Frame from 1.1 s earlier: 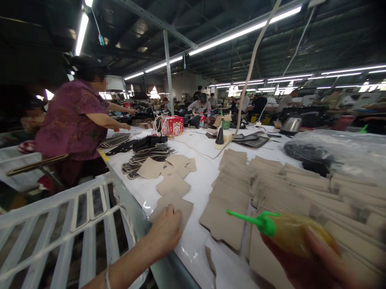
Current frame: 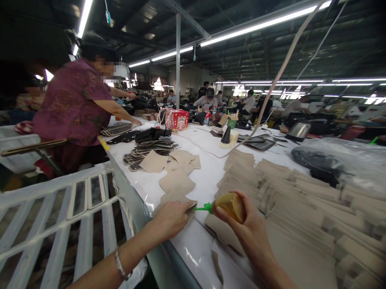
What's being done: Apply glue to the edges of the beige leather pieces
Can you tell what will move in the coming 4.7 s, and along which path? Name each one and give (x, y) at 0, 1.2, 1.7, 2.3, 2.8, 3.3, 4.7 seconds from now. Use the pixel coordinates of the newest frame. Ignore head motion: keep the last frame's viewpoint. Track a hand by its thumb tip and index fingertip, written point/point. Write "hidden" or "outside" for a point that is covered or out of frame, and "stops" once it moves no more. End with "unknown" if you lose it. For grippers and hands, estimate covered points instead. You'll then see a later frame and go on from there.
glue bottle with green nozzle: (229, 207) (225, 209) (226, 209) (222, 221) (220, 222) (221, 223) (226, 207)
left hand: (182, 215)/(196, 203) (186, 216)/(191, 210) (184, 216)/(190, 212) (186, 217)/(190, 210) (186, 218)/(190, 212) (187, 220)/(190, 212) (184, 215)/(194, 207)
right hand: (219, 206)/(230, 194) (217, 203)/(226, 197) (219, 207)/(225, 201) (216, 218)/(222, 211) (215, 220)/(221, 210) (216, 222)/(222, 209) (217, 207)/(226, 196)

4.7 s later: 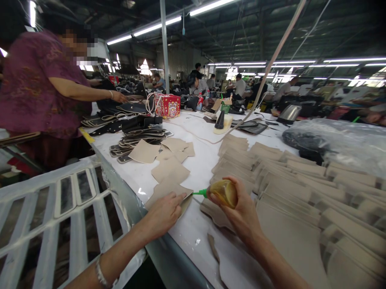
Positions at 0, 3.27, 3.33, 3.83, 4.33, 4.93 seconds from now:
glue bottle with green nozzle: (221, 193) hidden (331, 223) (279, 223) (266, 222) (232, 209)
beige leather piece: (169, 197) (209, 140) stops
beige leather piece: hidden (176, 187) (178, 207) (171, 216) (169, 217) (168, 212)
left hand: (179, 204)/(189, 195) (168, 177)/(167, 171) (169, 196)/(169, 188) (185, 228)/(182, 214) (188, 228)/(189, 212) (179, 216)/(193, 204)

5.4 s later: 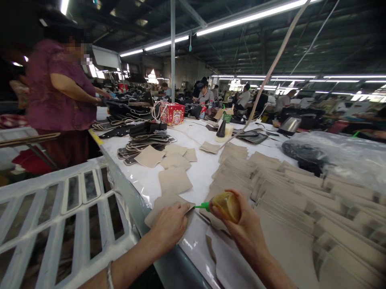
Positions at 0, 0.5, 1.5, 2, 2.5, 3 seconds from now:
glue bottle with green nozzle: (225, 206) (225, 208) (224, 219) (222, 227) (225, 215) (227, 212)
right hand: (214, 206)/(224, 193) (217, 206)/(225, 195) (217, 220)/(222, 209) (216, 226)/(221, 215) (218, 215)/(226, 202) (218, 213)/(227, 199)

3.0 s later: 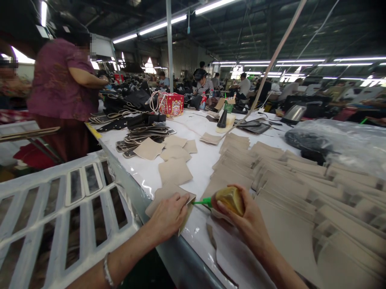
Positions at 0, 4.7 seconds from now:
glue bottle with green nozzle: (227, 201) (298, 222)
beige leather piece: (170, 203) (211, 137)
left hand: (186, 204)/(192, 198) (163, 243)/(180, 236)
right hand: (219, 203)/(228, 189) (304, 221)/(283, 210)

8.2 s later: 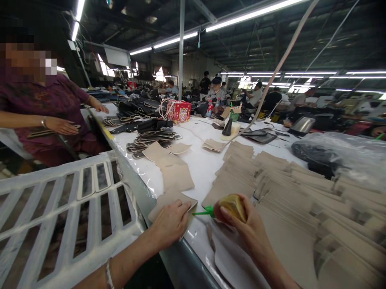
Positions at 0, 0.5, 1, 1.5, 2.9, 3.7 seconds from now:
glue bottle with green nozzle: (229, 210) (223, 223) (221, 228) (225, 230) (229, 210) (229, 235)
right hand: (222, 208)/(228, 199) (218, 220)/(222, 208) (219, 223)/(223, 211) (220, 228)/(225, 214) (223, 207)/(230, 198) (228, 230)/(227, 221)

